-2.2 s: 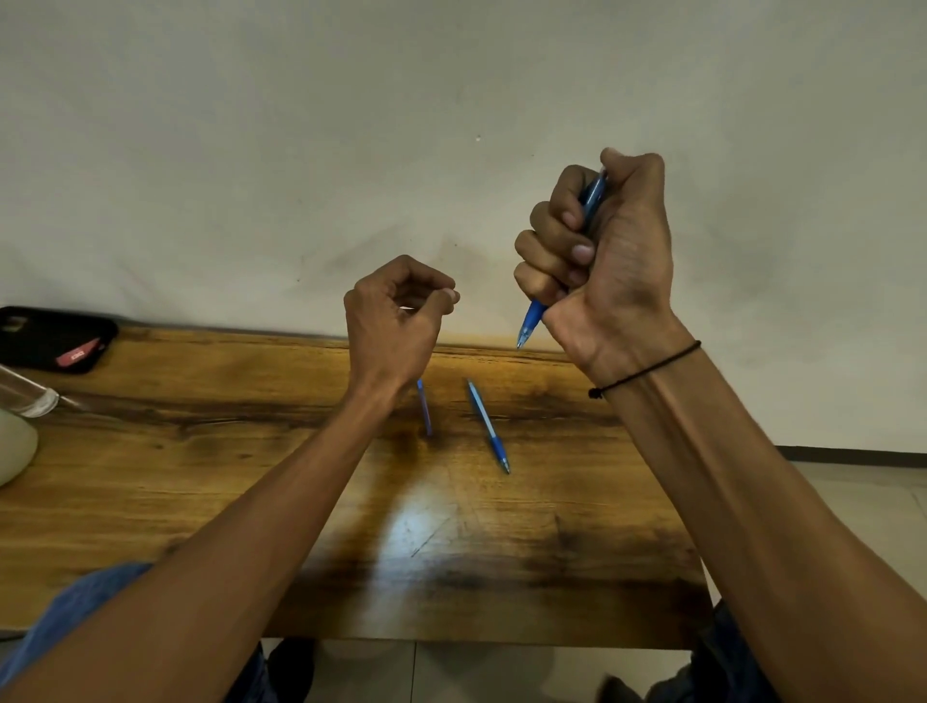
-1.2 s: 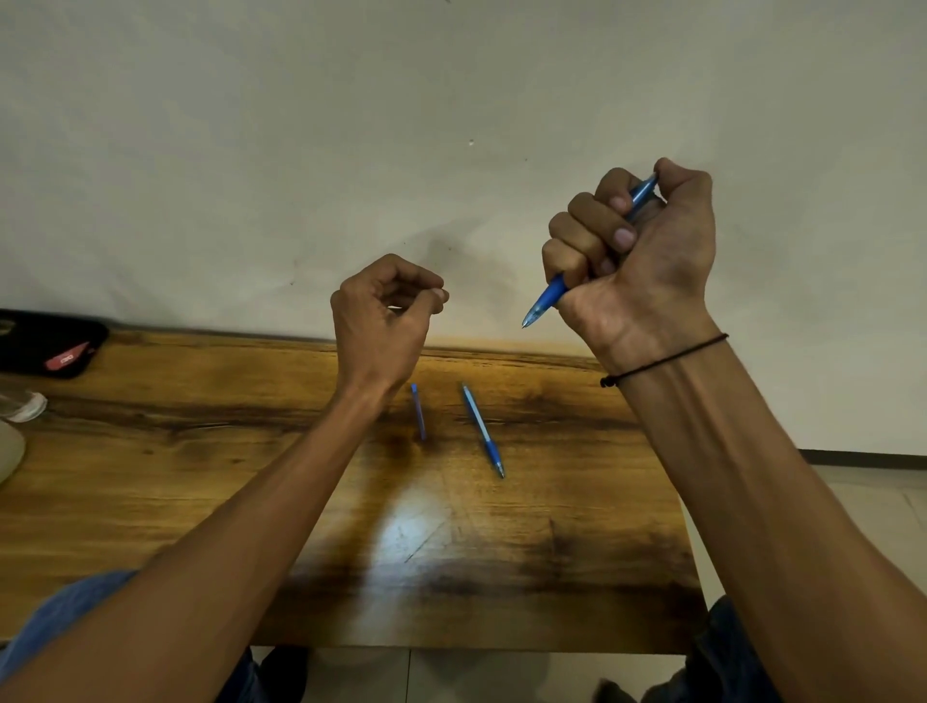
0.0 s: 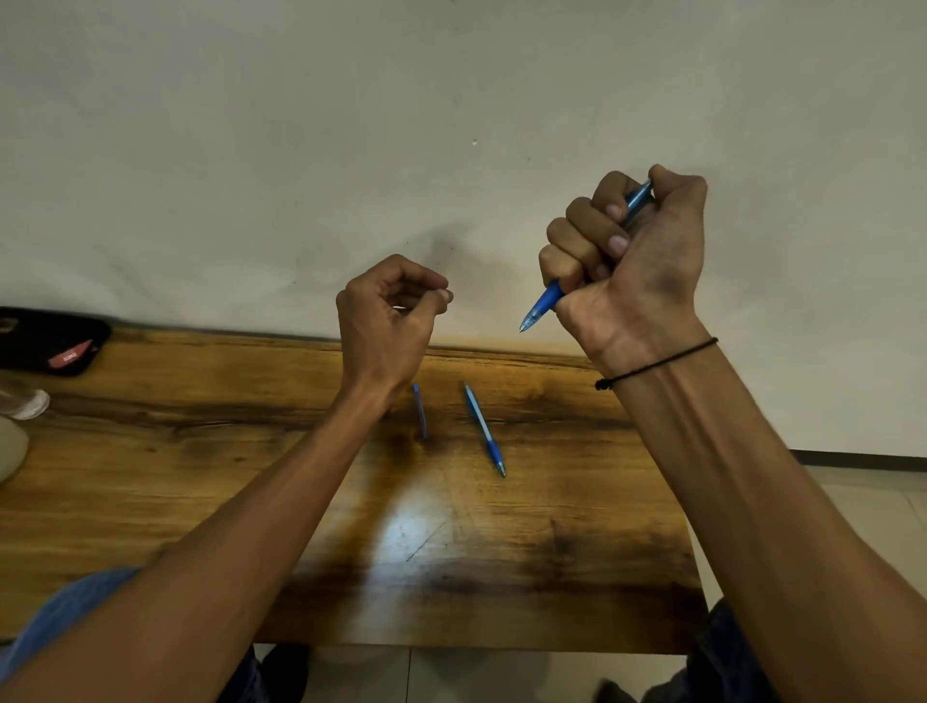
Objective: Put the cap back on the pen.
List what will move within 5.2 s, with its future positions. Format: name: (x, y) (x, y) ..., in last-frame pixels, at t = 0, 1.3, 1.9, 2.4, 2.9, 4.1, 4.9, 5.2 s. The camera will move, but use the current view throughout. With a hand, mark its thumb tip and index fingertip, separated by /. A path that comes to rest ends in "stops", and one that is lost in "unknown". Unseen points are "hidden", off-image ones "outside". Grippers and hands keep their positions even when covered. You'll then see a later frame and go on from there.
blue mechanical pencil: (587, 255) (581, 258) (579, 258) (545, 366) (523, 421) (517, 431) stops
blue mechanical pencil: (485, 429) (485, 429) (485, 429) (485, 429) (485, 429) (471, 390) (462, 391) (462, 395)
tiny clear pencil cap: (466, 384) (466, 384) (466, 384) (466, 384) (466, 384) (462, 337) (476, 343) (475, 344)
left hand: (438, 291)/(443, 283) (437, 293)/(442, 285) (441, 295)/(444, 288) (444, 304)/(446, 297) (442, 310)/(448, 302) (456, 342)/(461, 345) (473, 359)/(477, 350) (478, 364)/(478, 353)
right hand: (639, 178)/(624, 224) (641, 177)/(620, 224) (637, 177)/(598, 211) (517, 311)/(527, 327) (500, 378)/(525, 376) (465, 371)/(477, 367) (478, 330)/(483, 341) (480, 333)/(485, 347)

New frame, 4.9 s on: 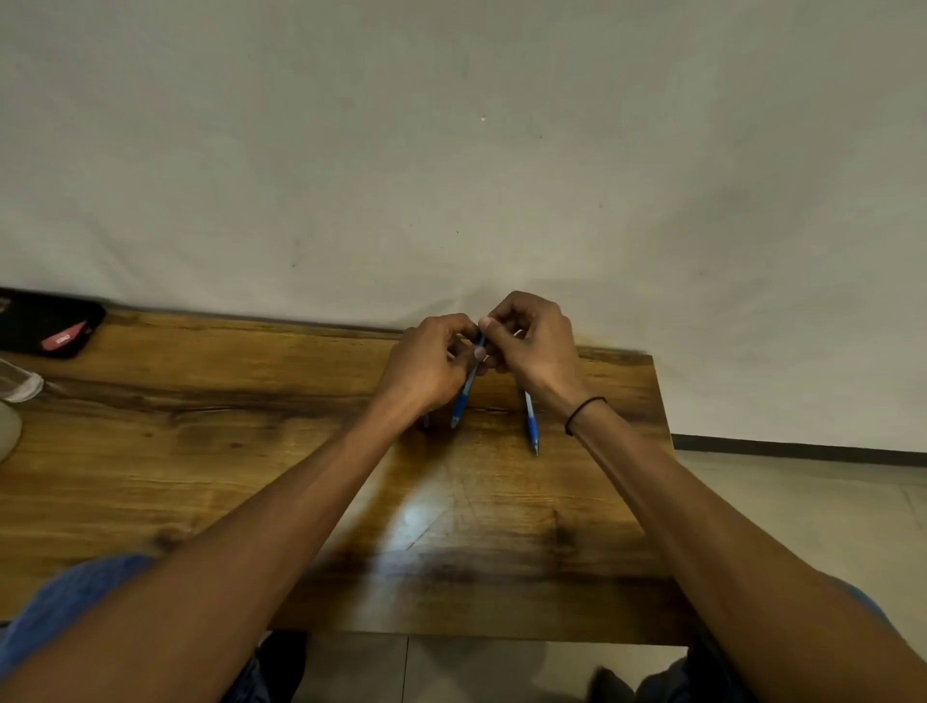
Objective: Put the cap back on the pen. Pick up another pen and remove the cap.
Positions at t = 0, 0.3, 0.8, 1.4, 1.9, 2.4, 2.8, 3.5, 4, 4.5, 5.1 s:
blue mechanical pencil: (469, 378) (469, 382) (476, 405) (470, 409) (470, 415) stops
translucent purple lead case: (426, 402) (426, 402) (426, 402) (426, 402) (426, 402) (426, 402) (425, 401) (475, 357) (482, 347) (493, 325) (454, 323)
small blue lead case cap: hidden hidden hidden hidden hidden hidden (421, 376) (471, 331) (475, 320) (426, 277) (397, 272)
tiny clear pencil cap: (485, 329) (485, 330) (511, 331) hidden hidden hidden hidden hidden hidden hidden hidden
left hand: (480, 346)/(484, 337) (485, 351)/(485, 341) (483, 368)/(474, 358) (475, 376)/(464, 376) (476, 388)/(463, 381) (446, 365)/(415, 384) (425, 393)/(408, 397) (479, 357)/(469, 358) (471, 322)/(470, 318) (419, 279)/(430, 279) (409, 275)/(421, 274)
right hand: (485, 316)/(491, 328) (487, 320)/(492, 335) (512, 328)/(511, 330) (508, 382)/(497, 386) (510, 381)/(495, 360) (498, 375)/(499, 351) (484, 370)/(491, 356) (476, 342)/(475, 342) (482, 332)/(478, 332) (489, 319)/(482, 315) (464, 318)/(464, 277)

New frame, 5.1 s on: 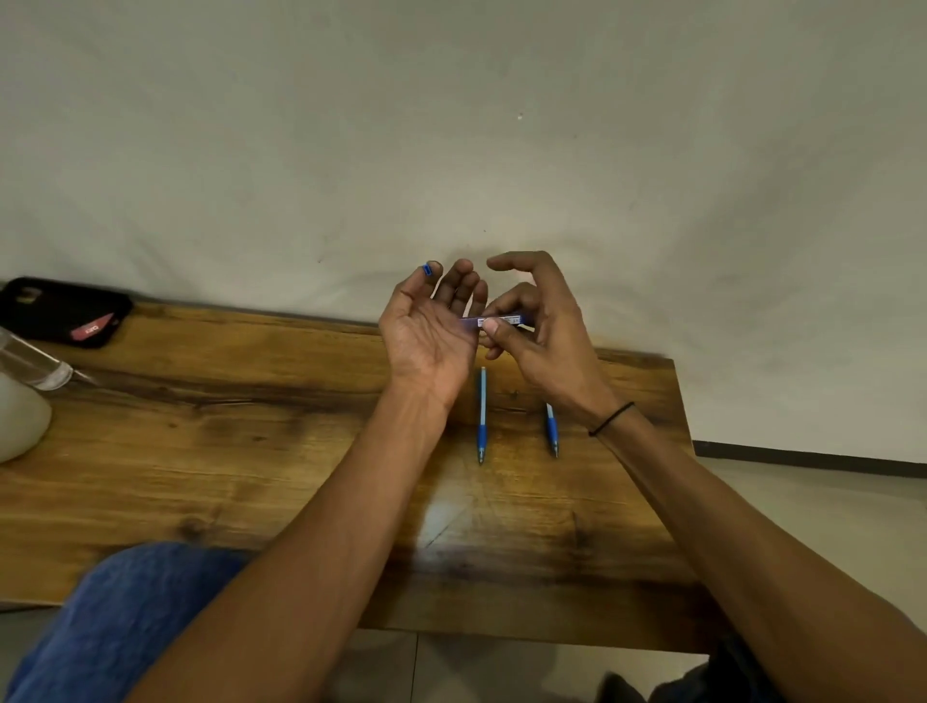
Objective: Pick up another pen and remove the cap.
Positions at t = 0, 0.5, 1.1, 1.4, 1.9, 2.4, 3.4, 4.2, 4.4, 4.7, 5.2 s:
translucent purple lead case: (494, 322) (497, 319) (506, 317) (518, 312) (518, 307) (522, 305) (537, 299) (482, 320) (478, 311) (483, 319) (438, 341)
small blue lead case cap: (427, 270) (433, 270) (428, 312) (436, 340) (449, 385) stops
thin needle-like pencil lead: hidden hidden hidden hidden hidden hidden (478, 287) (475, 275) (471, 270) (465, 272) (433, 294)
left hand: (435, 274)/(448, 272) (440, 274)/(454, 273) (425, 313)/(437, 314) (446, 381)/(437, 383) (490, 334)/(482, 307) (491, 316)/(491, 304) (454, 294)/(457, 294) (467, 293)/(481, 297) (457, 283)/(459, 285) (449, 286)/(450, 288) (419, 310)/(420, 309)
right hand: (490, 318)/(491, 276) (497, 317)/(487, 295) (509, 319)/(500, 311) (522, 315)/(513, 306) (521, 310)/(513, 301) (520, 308)/(513, 300) (535, 299)/(532, 285) (488, 325)/(484, 315) (482, 336)/(484, 324) (477, 336)/(487, 330) (445, 361)/(441, 360)

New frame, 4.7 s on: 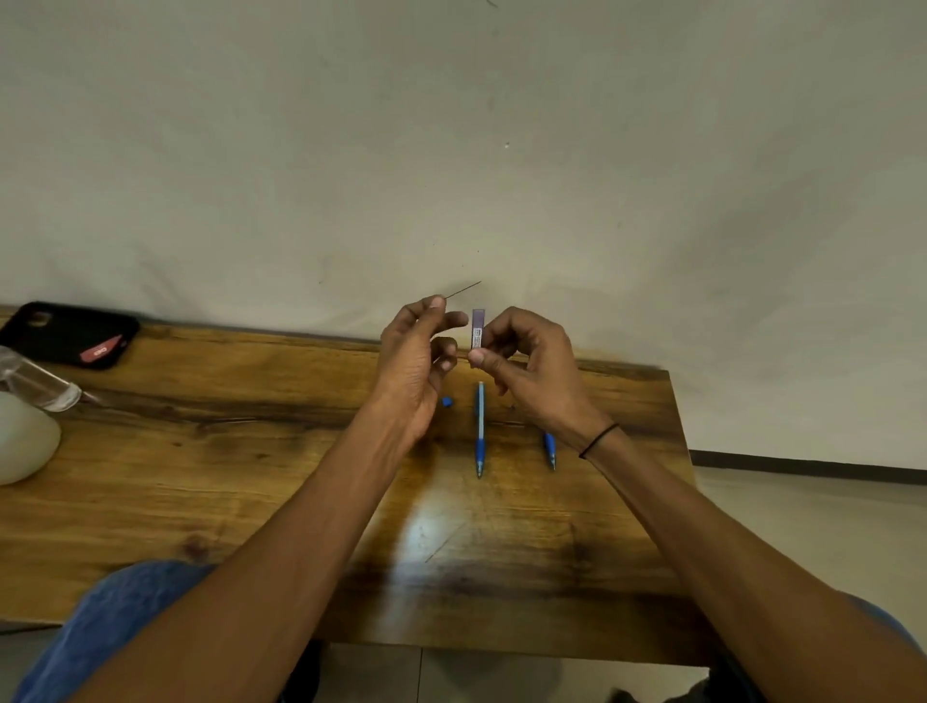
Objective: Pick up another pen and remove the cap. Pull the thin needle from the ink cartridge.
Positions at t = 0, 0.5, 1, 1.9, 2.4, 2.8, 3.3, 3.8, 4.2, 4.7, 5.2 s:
translucent purple lead case: (477, 336) (434, 359) (419, 347) (412, 343) (421, 342) (425, 346) (426, 354) (416, 338) (439, 336) (441, 392) (450, 429)
small blue lead case cap: (446, 401) (446, 401) (446, 401) (442, 326) (424, 322) (427, 329) (438, 341) (424, 323) (446, 308) (441, 379) hidden
thin needle-like pencil lead: (459, 291) (430, 312) (418, 294) (411, 289) (422, 291) (416, 300) (420, 300) (420, 285) (400, 285) (415, 280) (420, 282)
left hand: (444, 305)/(445, 307) (416, 328)/(417, 327) (409, 320)/(407, 319) (401, 312)/(401, 311) (410, 311)/(411, 310) (406, 313)/(406, 312) (404, 308)/(407, 311) (404, 301)/(409, 302) (378, 301)/(378, 303) (391, 291)/(396, 300) (397, 296)/(400, 303)
right hand: (472, 353)/(482, 347) (441, 377)/(437, 377) (456, 384)/(445, 374) (454, 328)/(449, 322) (433, 326)/(427, 309) (433, 328)/(427, 302) (441, 338)/(433, 313) (411, 348)/(430, 312) (442, 329)/(454, 298) (450, 401)/(442, 381) (442, 379)/(445, 366)

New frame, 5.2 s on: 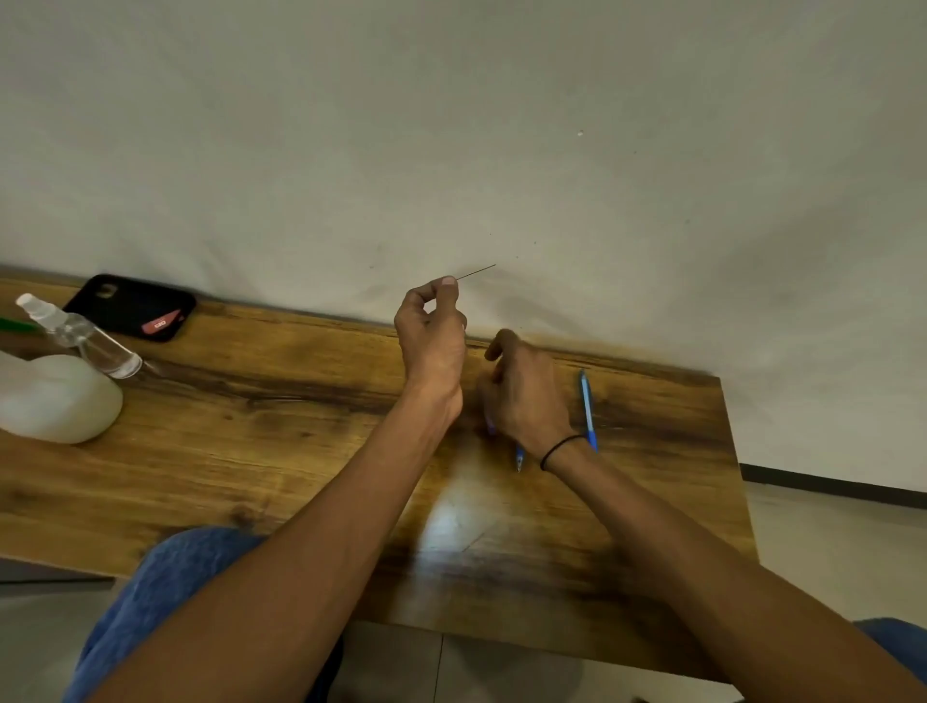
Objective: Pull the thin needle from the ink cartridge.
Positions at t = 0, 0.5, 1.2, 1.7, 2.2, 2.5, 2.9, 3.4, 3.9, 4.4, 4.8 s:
blue mechanical pencil: (520, 454) (520, 454) (520, 454) (539, 414) (575, 338) (585, 332) (587, 336) (586, 336) (579, 330) (572, 337) (572, 341)
thin needle-like pencil lead: (474, 272) (512, 299) (542, 306) (548, 305) (563, 287) (563, 292) (561, 296) hidden hidden hidden hidden
left hand: (450, 285)/(451, 293) (493, 313)/(495, 319) (533, 368)/(512, 386) (535, 400)/(508, 393) (547, 339)/(539, 332) (547, 332)/(541, 318) (548, 335)/(542, 319) (547, 335)/(542, 321) (544, 327)/(537, 321) (544, 331)/(534, 330) (543, 339)/(535, 329)
right hand: (487, 372)/(491, 359) (515, 319)/(516, 316) (553, 304)/(554, 308) (561, 301)/(561, 304) (583, 267)/(585, 273) (575, 271)/(577, 277) (570, 281)/(571, 281) (565, 288)/(565, 286) (574, 336)/(566, 328) (563, 400)/(559, 400) (580, 307)/(583, 303)

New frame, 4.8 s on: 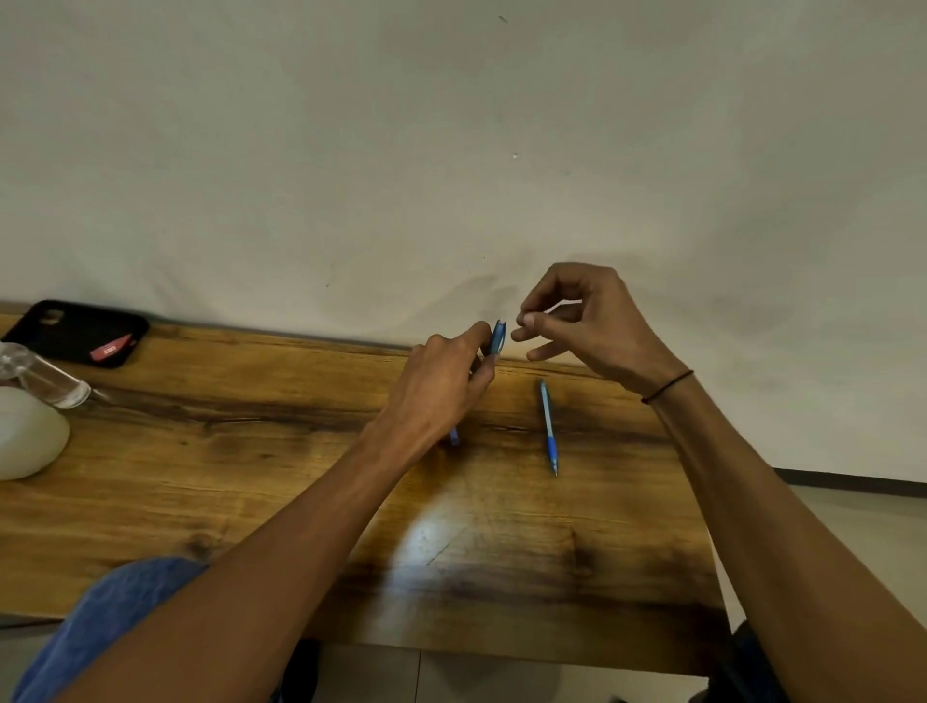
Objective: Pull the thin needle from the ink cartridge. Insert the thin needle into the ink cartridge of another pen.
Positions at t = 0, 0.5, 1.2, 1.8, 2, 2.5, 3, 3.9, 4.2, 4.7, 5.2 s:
blue mechanical pencil: (492, 355) (493, 362) (495, 367) (544, 283) (576, 250) (590, 269) (602, 256) (608, 250) (608, 248) (605, 259) (612, 264)
tiny clear pencil cap: (519, 323) (513, 328) (514, 338) (560, 213) (601, 169) (633, 179) (645, 158) (653, 147) (656, 148) (654, 164) (666, 174)
left hand: (496, 349)/(489, 340) (500, 353)/(492, 341) (501, 356)/(494, 346) (500, 297)/(507, 304) (477, 286)/(490, 297) (476, 278)/(488, 291) (476, 273)/(488, 286) stops
right hand: (528, 318)/(530, 314) (518, 326)/(515, 320) (515, 335)/(516, 330) (556, 233)/(542, 242) (596, 191)/(566, 209) (626, 172)/(612, 245) (641, 152)/(621, 231) (647, 144)/(628, 223) (652, 142)/(630, 220) (648, 161)/(636, 226) (656, 173)/(646, 228)

